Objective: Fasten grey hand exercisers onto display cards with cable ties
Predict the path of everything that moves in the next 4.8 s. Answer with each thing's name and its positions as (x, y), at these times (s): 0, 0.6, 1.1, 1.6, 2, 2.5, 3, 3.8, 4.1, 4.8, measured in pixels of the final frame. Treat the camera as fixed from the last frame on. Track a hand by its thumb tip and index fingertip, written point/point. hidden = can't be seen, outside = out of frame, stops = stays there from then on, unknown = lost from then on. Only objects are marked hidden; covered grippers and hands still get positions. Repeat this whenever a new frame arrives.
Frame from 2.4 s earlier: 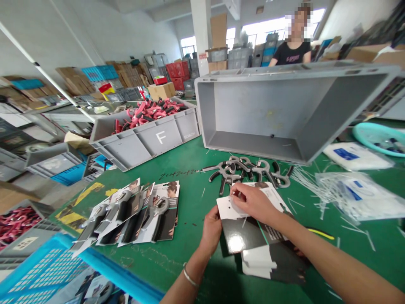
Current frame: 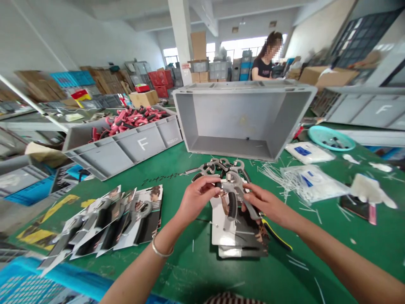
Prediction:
printed display card: (235, 219) (235, 219) (235, 219) (235, 219) (235, 219) (235, 219) (232, 210) stops
grey hand exerciser: (237, 193) (234, 190) (233, 214) (235, 216) (235, 214) (235, 213) (236, 204) (230, 208) stops
white cable tie: (228, 234) (228, 234) (228, 234) hidden hidden hidden hidden (220, 224) (224, 222) (227, 221)
left hand: (219, 188)/(221, 180) (217, 186)/(219, 179) (218, 195)/(223, 190) (233, 202)/(235, 205) (233, 202)/(235, 203) (233, 204)/(236, 206) (240, 211)/(241, 214) (212, 223)/(216, 222) (220, 221)/(224, 222) (222, 221)/(222, 218)
right hand: (245, 194)/(237, 186) (239, 190)/(236, 183) (241, 220)/(236, 213) (238, 202)/(238, 207) (234, 212)/(236, 219) (235, 209)/(235, 215) (236, 199)/(234, 192) (233, 227)/(233, 233) (232, 226)/(230, 228) (231, 220)/(234, 224)

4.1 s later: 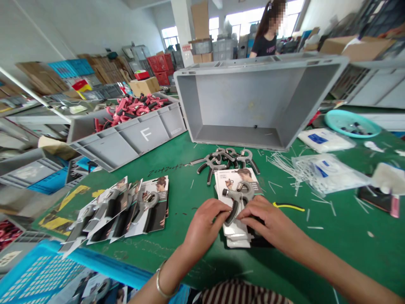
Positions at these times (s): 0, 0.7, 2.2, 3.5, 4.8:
printed display card: (239, 202) (239, 202) (245, 203) (231, 194) (228, 195)
grey hand exerciser: (240, 200) (240, 201) (244, 203) (234, 195) (230, 194)
yellow-handled cutters: (283, 212) (283, 212) (283, 212) (260, 196) (255, 197)
left hand: (229, 214)/(233, 215) (231, 213)/(231, 210) (222, 219)/(224, 212) (224, 194)/(220, 191) (221, 195)/(219, 194)
right hand: (242, 219)/(240, 222) (240, 213)/(244, 217) (271, 215)/(268, 211) (273, 204)/(254, 182) (261, 203)/(254, 195)

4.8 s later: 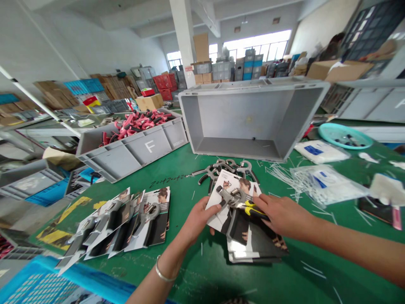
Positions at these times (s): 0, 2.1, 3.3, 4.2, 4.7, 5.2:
printed display card: (229, 206) (117, 195) stops
grey hand exerciser: (230, 205) hidden (121, 196) stops
yellow-handled cutters: (254, 208) (298, 233) stops
printed display card: (253, 236) (253, 236) (229, 221) (220, 220) stops
white cable tie: hidden hidden (286, 172) (239, 183) (229, 195) (224, 208)
right hand: (261, 214)/(254, 206) (290, 186)/(288, 184) (279, 173)/(274, 169) (240, 185)/(234, 185) (230, 194)/(226, 195) (227, 207)/(224, 210)

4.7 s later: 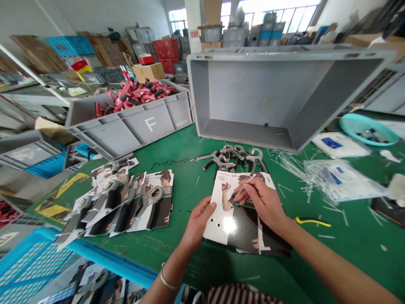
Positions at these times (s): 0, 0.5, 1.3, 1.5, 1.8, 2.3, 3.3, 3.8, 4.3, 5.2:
printed display card: (232, 209) (231, 210) (234, 212) (237, 212) (236, 214) (233, 211) (239, 206) (244, 217) (261, 222) (239, 218)
white cable tie: (244, 186) (236, 200) (238, 203) (240, 207) (242, 207) (239, 211) hidden hidden hidden hidden
white cable tie: hidden hidden hidden hidden hidden hidden hidden (299, 153) (259, 202) (240, 193)
left hand: (215, 203)/(218, 197) (223, 208)/(223, 207) (227, 213)/(228, 215) (233, 222)/(232, 223) (230, 218)/(229, 220) (221, 206)/(221, 199) (225, 211)/(220, 203) (223, 199)/(223, 194) (248, 204)/(250, 205) (216, 203)/(217, 197)
right hand: (246, 185)/(240, 186) (241, 199)/(236, 201) (241, 201)/(239, 202) (245, 204)/(242, 205) (247, 206)/(243, 209) (242, 217)/(238, 215) (290, 165)/(291, 164) (307, 166)/(300, 168) (273, 192)/(270, 191) (241, 188)/(236, 189)

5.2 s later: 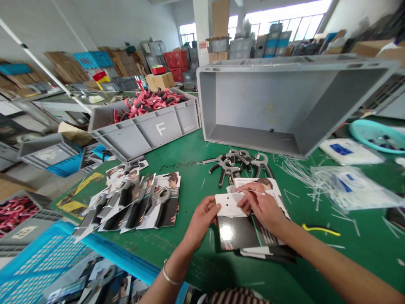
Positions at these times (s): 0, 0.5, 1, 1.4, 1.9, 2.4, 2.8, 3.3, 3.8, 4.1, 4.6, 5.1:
printed display card: (244, 221) (243, 220) (247, 221) (246, 218) (256, 219) (258, 208) (264, 215) (264, 215) (264, 215) (264, 215) (257, 210) (256, 210)
grey hand exerciser: (261, 164) (261, 164) (261, 164) (261, 164) (261, 164) (261, 164) (267, 188) (261, 213) (262, 216) (259, 211) (254, 211) (253, 210)
white cable tie: (245, 195) (234, 198) (231, 200) (229, 197) (235, 194) (248, 227) (250, 230) (250, 230) hidden hidden hidden hidden
left hand: (221, 204)/(222, 199) (223, 205)/(220, 202) (222, 209)/(226, 207) (229, 207)/(226, 202) (228, 196)/(228, 191) (242, 226)/(233, 210) (233, 190)/(230, 176) (243, 198)/(253, 195) (256, 194)/(258, 198) (257, 200)/(259, 198) (249, 208)/(255, 196) (249, 208)/(254, 197)
right hand: (246, 191)/(240, 192) (238, 197)/(235, 198) (235, 199)/(232, 202) (237, 196)/(230, 198) (239, 194)/(237, 197) (267, 168)/(268, 167) (278, 188)/(275, 187) (277, 229)/(267, 217) (285, 228)/(268, 228) (281, 228)/(261, 215) (268, 241)/(252, 222) (271, 234)/(252, 215)

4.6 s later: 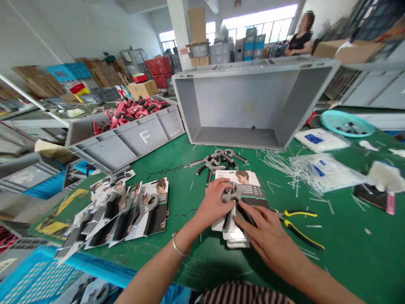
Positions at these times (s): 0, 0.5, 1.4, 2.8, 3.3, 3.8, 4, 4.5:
printed display card: (236, 203) (236, 202) (238, 201) (235, 193) (239, 201) stops
left hand: (231, 202)/(235, 190) (231, 202)/(235, 190) (234, 202)/(234, 190) (236, 192)/(238, 193) (235, 192)/(237, 191) (234, 192)/(236, 190) (235, 192)/(236, 190) (236, 195)/(238, 195)
right hand: (249, 230)/(233, 214) (252, 223)/(234, 208) (248, 213)/(241, 212) unknown

